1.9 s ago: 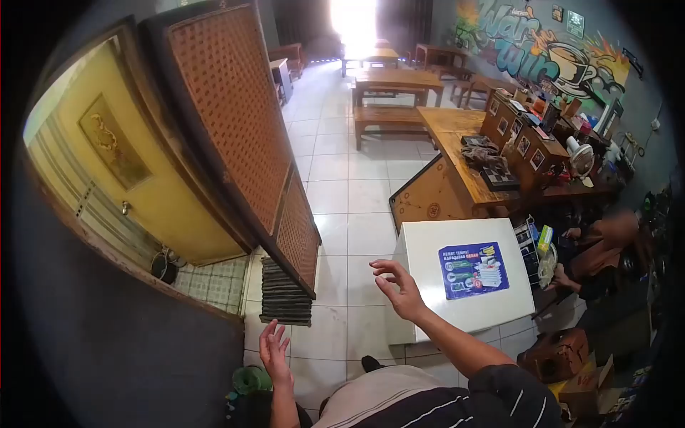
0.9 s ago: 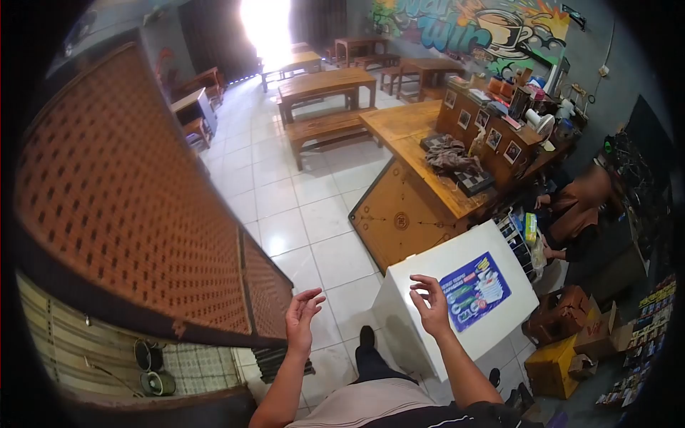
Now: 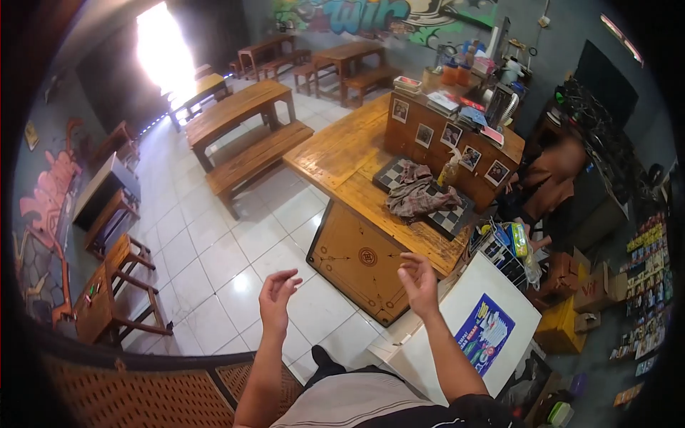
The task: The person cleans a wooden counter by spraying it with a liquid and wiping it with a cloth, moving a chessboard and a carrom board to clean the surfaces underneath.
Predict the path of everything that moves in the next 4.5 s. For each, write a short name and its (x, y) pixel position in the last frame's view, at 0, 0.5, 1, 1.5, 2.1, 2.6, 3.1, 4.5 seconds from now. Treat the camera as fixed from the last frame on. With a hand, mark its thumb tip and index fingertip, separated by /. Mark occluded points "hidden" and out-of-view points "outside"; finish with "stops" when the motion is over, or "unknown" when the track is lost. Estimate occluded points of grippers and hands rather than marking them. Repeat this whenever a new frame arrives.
brown plaid cloth: (417, 195) (417, 195) (419, 188) (387, 149) (341, 168) (360, 174) (377, 176) (371, 192)
spray bottle with yellow label: (448, 171) (448, 171) (449, 173) (471, 183) (400, 214) (470, 286) (483, 348) (451, 263)
left hand: (289, 280)/(291, 273) (375, 216)/(369, 199) (413, 204)/(415, 187) (387, 158)/(386, 151) (343, 172)/(341, 166) (358, 179)/(359, 168) (375, 182)/(377, 173) (371, 184)/(373, 187)
right hand: (400, 270)/(405, 256) (450, 206)/(464, 199) (443, 177)/(457, 173) (464, 188)/(478, 178) (393, 215)/(400, 213) (460, 291)/(473, 283) (473, 358)/(489, 351) (436, 276)/(442, 263)

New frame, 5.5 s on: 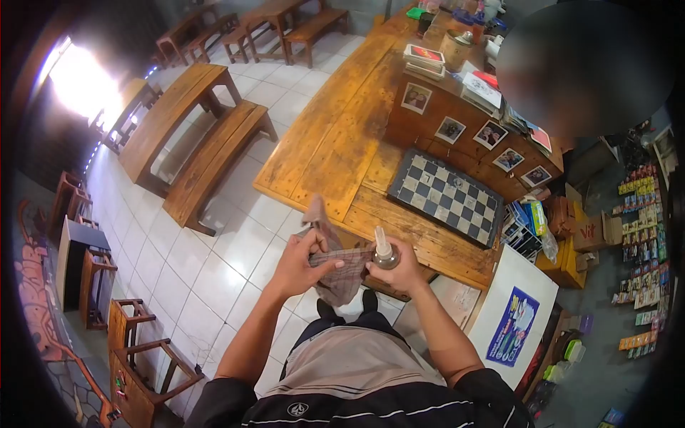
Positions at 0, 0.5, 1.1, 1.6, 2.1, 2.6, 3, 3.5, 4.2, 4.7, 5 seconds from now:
brown plaid cloth: (335, 265) (314, 275) (224, 294) (238, 291) (268, 240) (331, 209) (309, 189) (302, 167) (309, 165) (318, 187) (321, 169)
spray bottle with yellow label: (383, 254) (372, 249) (240, 250) (269, 247) (374, 252) (417, 247) (408, 220) (396, 216) (391, 196) (391, 184) (396, 195)
left hand: (339, 262)/(322, 252) (294, 279)/(301, 273) (231, 323)/(239, 303) (217, 288)/(234, 270) (246, 226)/(262, 217) (352, 224)/(355, 197) (341, 182)/(345, 158) (337, 163)/(339, 141) (336, 157)/(345, 136) (339, 215)/(356, 195) (361, 175)/(369, 152)
right hand: (369, 266)/(375, 252) (349, 251)/(361, 237) (231, 261)/(228, 240) (250, 251)/(257, 206) (378, 217)/(371, 219) (423, 217)/(413, 217) (415, 193)/(405, 190) (415, 190)/(403, 193) (406, 168)/(397, 174) (404, 156)/(396, 162) (414, 169)/(403, 174)

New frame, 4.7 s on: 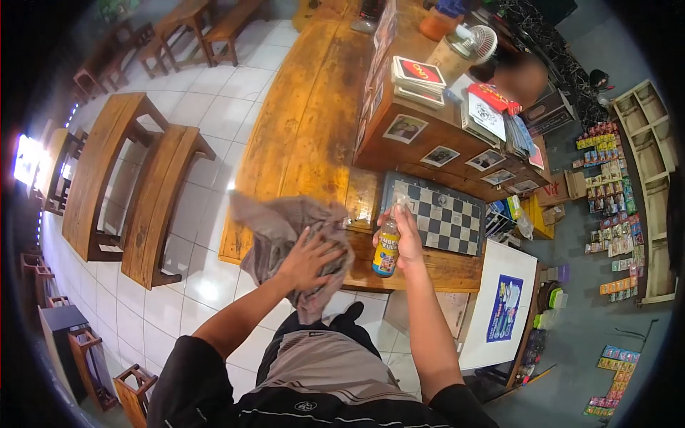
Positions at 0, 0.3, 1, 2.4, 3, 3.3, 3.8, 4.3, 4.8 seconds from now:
brown plaid cloth: (296, 246) (291, 219) (243, 218) (270, 237) (301, 244) (255, 230) (306, 248) (384, 272) (391, 275)
spray bottle with yellow label: (389, 242) (396, 253) (356, 255) (380, 289) (390, 297) (392, 297) (422, 300) (453, 291) (468, 296)
left hand: (330, 273)/(342, 245) (338, 215)/(342, 187) (269, 214)/(272, 186) (263, 251)/(280, 243) (339, 275)/(350, 258) (292, 275)/(293, 237) (354, 277)/(341, 245) (419, 298)/(404, 280) (429, 293)/(421, 281)
right hand: (399, 207)/(387, 210) (411, 220)/(397, 223) (366, 220)/(354, 224) (386, 263)/(377, 262) (401, 270)/(388, 267) (401, 270)/(391, 270) (431, 277)/(417, 270) (455, 269)/(444, 269) (470, 275)/(461, 277)

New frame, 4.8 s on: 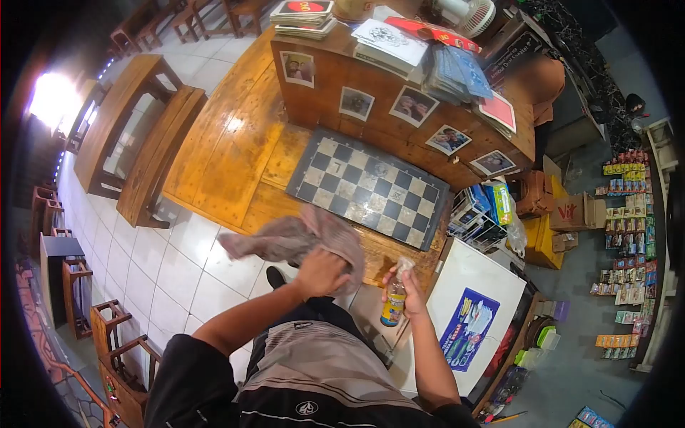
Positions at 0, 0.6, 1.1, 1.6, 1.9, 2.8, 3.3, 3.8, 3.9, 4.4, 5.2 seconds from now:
brown plaid cloth: (305, 244) (299, 241) (392, 272) (300, 236) (228, 204) (252, 194) (252, 195) (256, 192) (258, 193) (259, 190) (259, 200)
spray bottle with yellow label: (395, 297) (413, 301) (437, 308) (435, 258) (441, 250) (436, 255) (431, 258) (423, 263) (424, 261) (418, 266) (414, 265)
left hand: (347, 279)/(342, 262) (331, 260)/(321, 242) (423, 303)/(425, 284) (323, 255)/(316, 239) (249, 196)/(242, 180) (300, 186)/(297, 167) (301, 187)/(297, 166) (307, 181)/(299, 159) (308, 179)/(300, 157) (308, 170)/(303, 149) (308, 183)/(292, 168)
right hand: (403, 271)/(392, 271) (426, 278)/(414, 277) (459, 290)/(444, 282) (442, 225)/(456, 222) (429, 223)/(450, 218) (420, 233)/(442, 222) (417, 238)/(433, 228) (413, 236)/(424, 237) (413, 237)/(424, 238) (409, 234)/(425, 237) (418, 233)/(424, 241)

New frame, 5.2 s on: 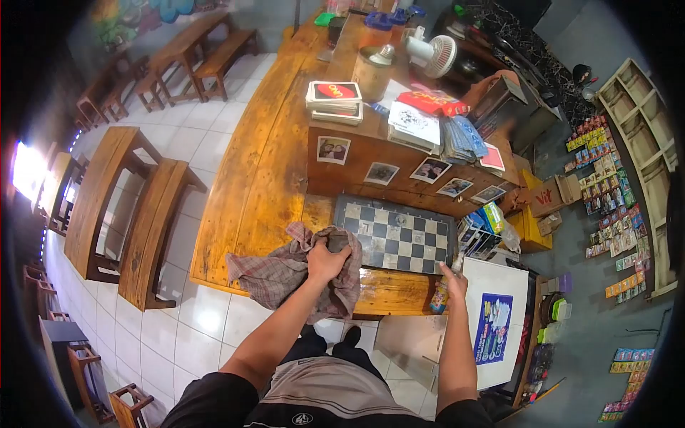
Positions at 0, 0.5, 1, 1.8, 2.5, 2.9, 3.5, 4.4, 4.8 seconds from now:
brown plaid cloth: (303, 271) (300, 277) (307, 278) (271, 282) (172, 292) (324, 279) (385, 287) (378, 266) (381, 274)
spray bottle with yellow label: (443, 289) (440, 295) (442, 296) (400, 310) (343, 294) (420, 294) (455, 272) (446, 255) (429, 248)
folded chessboard: (394, 235) (393, 237) (393, 235) (329, 241) (251, 233) stops
left hand: (347, 247)/(324, 236) (344, 264)/(328, 255) (348, 250)/(323, 258) (268, 254)/(247, 250) (171, 280)/(170, 262) (364, 287)/(348, 260) (426, 291)/(414, 265) (398, 253)/(381, 222) (404, 267)/(386, 236)
right hand: (441, 263)/(444, 267) (438, 272)/(442, 273) (442, 273)/(444, 274) (390, 288)/(395, 288) (325, 273)/(331, 263) (422, 268)/(421, 261) (462, 240)/(447, 241) (448, 220)/(435, 231) (420, 220)/(411, 227)

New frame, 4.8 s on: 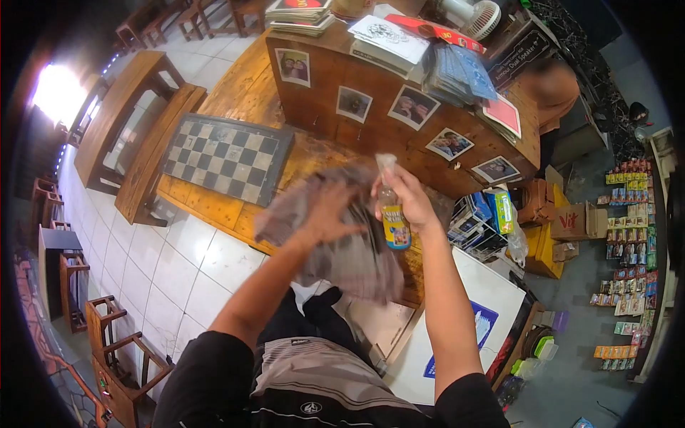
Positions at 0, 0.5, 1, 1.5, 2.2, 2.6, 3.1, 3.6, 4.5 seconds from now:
brown plaid cloth: (337, 230) (363, 258) (361, 247) (391, 247) (317, 243) (197, 231) (225, 152) (234, 143) (201, 144)
spray bottle with yellow label: (393, 212) (433, 240) (434, 248) (443, 265) (377, 231) (272, 185) (260, 186) (255, 201) (251, 209)
left hand: (367, 230)/(357, 188) (387, 279)/(393, 235) (411, 257)/(412, 219) (427, 265)/(442, 231) (329, 257)/(336, 228) (165, 226)/(181, 226) (235, 163)/(242, 133) (254, 158)/(267, 131) (233, 156)/(239, 128)
right hand: (388, 171)/(378, 178) (449, 202)/(432, 212) (447, 210)/(431, 214) (466, 234)/(447, 235) (386, 195)/(371, 203) (264, 139)/(256, 154) (267, 145)/(262, 146) (266, 166)/(262, 167) (245, 177)/(249, 179)

